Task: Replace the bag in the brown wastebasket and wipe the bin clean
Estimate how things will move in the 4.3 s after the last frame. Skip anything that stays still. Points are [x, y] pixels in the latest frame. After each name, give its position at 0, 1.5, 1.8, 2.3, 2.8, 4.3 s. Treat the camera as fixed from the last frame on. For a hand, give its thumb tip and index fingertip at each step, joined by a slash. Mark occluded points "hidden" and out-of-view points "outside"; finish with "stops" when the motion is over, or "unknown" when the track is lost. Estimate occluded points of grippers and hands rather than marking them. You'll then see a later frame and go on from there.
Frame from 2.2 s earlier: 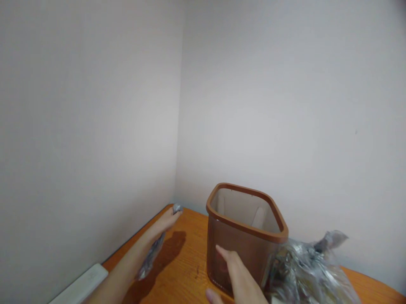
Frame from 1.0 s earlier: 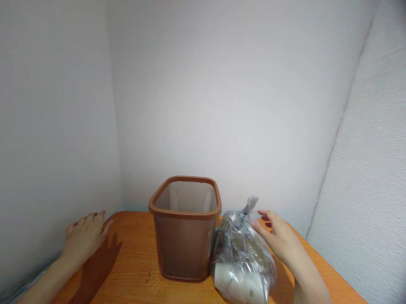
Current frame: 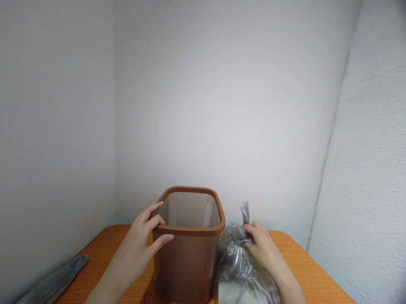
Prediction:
translucent bag filled with trash: [244, 269] [112, 187] [131, 201] [146, 203] [151, 210] [152, 214]
left hand: [169, 233]/[164, 231] [150, 228]/[145, 215] [165, 199]/[170, 196] [169, 201]/[170, 204] [160, 203]/[163, 207] [179, 199]/[178, 201]
right hand: [249, 244]/[244, 239] [186, 181]/[182, 176] [186, 202]/[177, 197] [191, 197]/[191, 195] [207, 197]/[207, 201] [191, 200]/[193, 201]

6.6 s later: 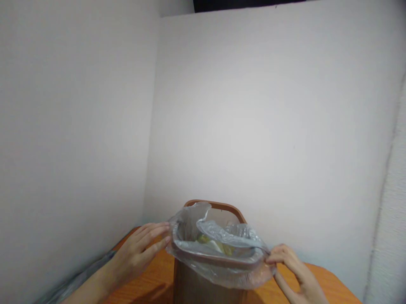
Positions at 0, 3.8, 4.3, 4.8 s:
translucent bag filled with trash: [216, 245] [211, 242] [210, 242] [211, 231]
left hand: [156, 245]/[173, 241] [160, 238]/[175, 239] [167, 228]/[172, 236] [168, 216]/[166, 218]

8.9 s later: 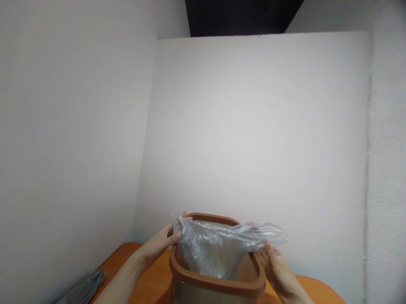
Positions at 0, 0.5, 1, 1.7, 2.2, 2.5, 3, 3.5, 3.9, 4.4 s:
translucent bag filled with trash: [216, 249] [217, 246] [221, 254] [215, 260] [213, 262] [216, 262] [219, 260] [217, 258] [218, 257] [218, 253]
left hand: [179, 233]/[189, 218] [179, 207]/[191, 207] [202, 197]/[194, 210] [220, 221]/[215, 225] unknown
right hand: [266, 240]/[252, 233] [269, 220]/[259, 215] [244, 206]/[243, 211] [213, 213]/[214, 230] [207, 224]/[208, 231] [216, 214]/[212, 218] [221, 212]/[215, 211] [219, 226]/[215, 229] [222, 219]/[219, 221] [242, 206]/[242, 209]

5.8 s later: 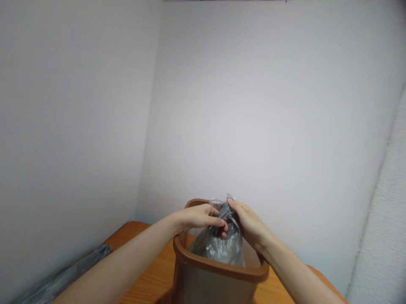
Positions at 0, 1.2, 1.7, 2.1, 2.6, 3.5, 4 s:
brown wastebasket: [218, 264] [218, 264] [218, 264] [218, 264] [217, 277] [219, 280] [221, 270]
translucent bag filled with trash: [220, 241] [216, 245] [216, 246] [214, 245] [225, 215] outside outside
right hand: [226, 199]/[221, 218] [225, 226]/[217, 222] [240, 251]/[238, 260] [221, 227]/[219, 239] [243, 152]/[236, 159] [373, 240]/[359, 243] outside/[370, 301]

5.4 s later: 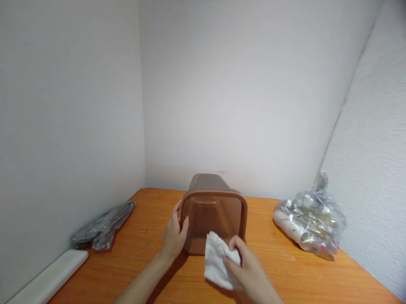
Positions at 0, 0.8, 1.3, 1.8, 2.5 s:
brown wastebasket: [213, 215] [212, 214] [213, 214] [213, 214] [224, 215]
white wiping tissue: [219, 262] [198, 235] hidden hidden [220, 249]
left hand: [186, 217]/[182, 203] [187, 228]/[190, 220] [186, 229]/[191, 220] [187, 227]/[191, 216] [195, 208]/[204, 190]
right hand: [227, 261]/[230, 258] [187, 257]/[190, 234] unknown

